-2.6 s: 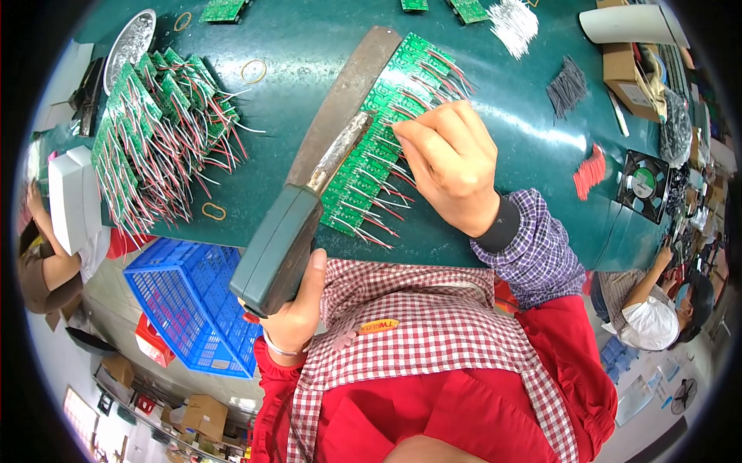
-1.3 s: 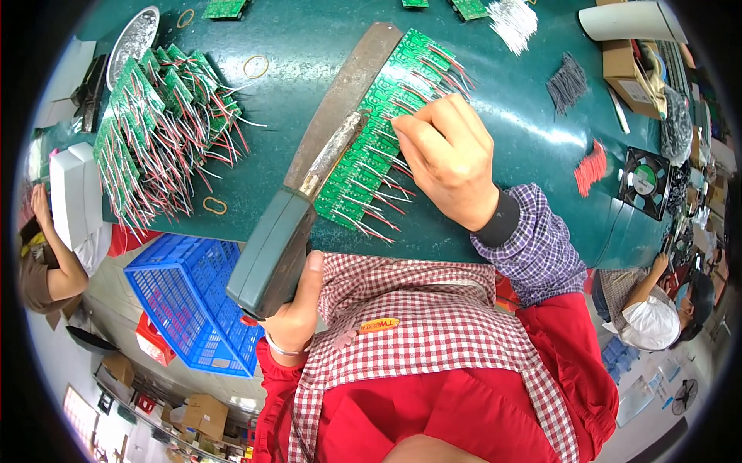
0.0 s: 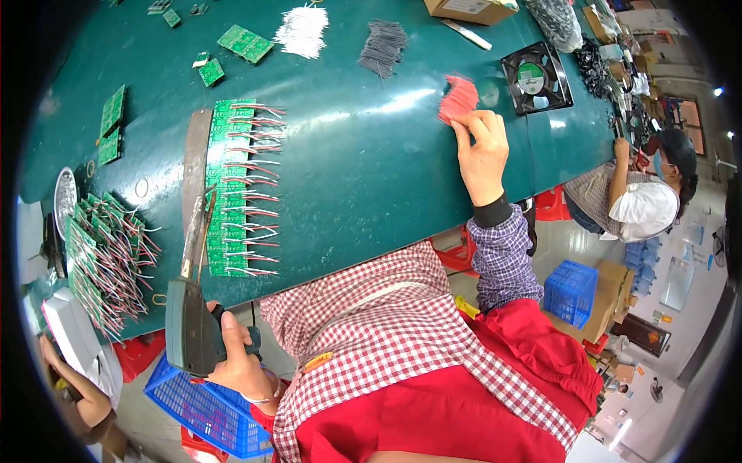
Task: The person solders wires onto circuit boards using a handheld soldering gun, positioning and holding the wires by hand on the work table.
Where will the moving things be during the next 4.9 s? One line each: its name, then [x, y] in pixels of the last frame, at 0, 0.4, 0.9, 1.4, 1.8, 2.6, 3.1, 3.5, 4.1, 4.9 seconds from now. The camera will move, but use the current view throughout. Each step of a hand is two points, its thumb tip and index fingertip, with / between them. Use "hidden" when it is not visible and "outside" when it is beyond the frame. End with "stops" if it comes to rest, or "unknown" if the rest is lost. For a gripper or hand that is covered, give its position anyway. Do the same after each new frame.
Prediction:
dark green soldering gun: [191, 310] [199, 316] [208, 315] [220, 306] [221, 303] [218, 308] [223, 304] [220, 307] [216, 314] [218, 320]
small bunch of red wires: hidden [457, 113] [241, 192] [246, 196] [246, 197] [246, 195] [247, 194] [247, 194] [246, 194] [242, 208]
left hand: [222, 315]/[213, 302] [235, 317]/[209, 306] [235, 324]/[209, 314] [245, 317]/[224, 305] [247, 316]/[228, 304] [246, 315]/[231, 310] [247, 317]/[230, 307] [245, 317]/[229, 310] [246, 319]/[229, 312] [248, 326]/[231, 318]
right hand: [455, 123]/[460, 121] [460, 118]/[460, 115] [260, 197]/[248, 194] [264, 199]/[254, 195] [265, 198]/[255, 194] [265, 198]/[255, 193] [266, 197]/[256, 192] [266, 197]/[256, 192] [265, 196]/[257, 193] [262, 211]/[252, 208]

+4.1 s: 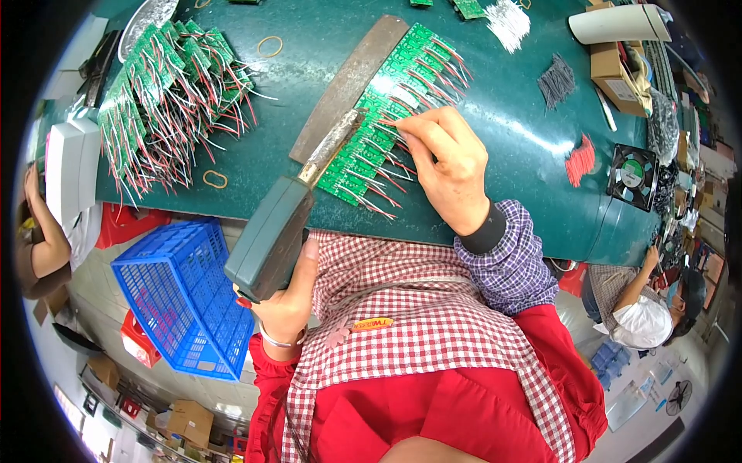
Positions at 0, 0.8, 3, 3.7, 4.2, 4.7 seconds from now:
dark green soldering gun: [276, 225] [273, 232] [275, 233] [272, 235] [270, 238] [277, 242]
small bunch of red wires: [390, 123] [379, 132] hidden [382, 131] [401, 148] [373, 145]
left hand: [311, 245]/[292, 229] [307, 254]/[289, 237] [302, 253]/[289, 239] [309, 256]/[290, 239] [298, 258]/[279, 236] [308, 263]/[292, 248]
right hand: [405, 136]/[406, 128] [394, 148]/[393, 139] unknown

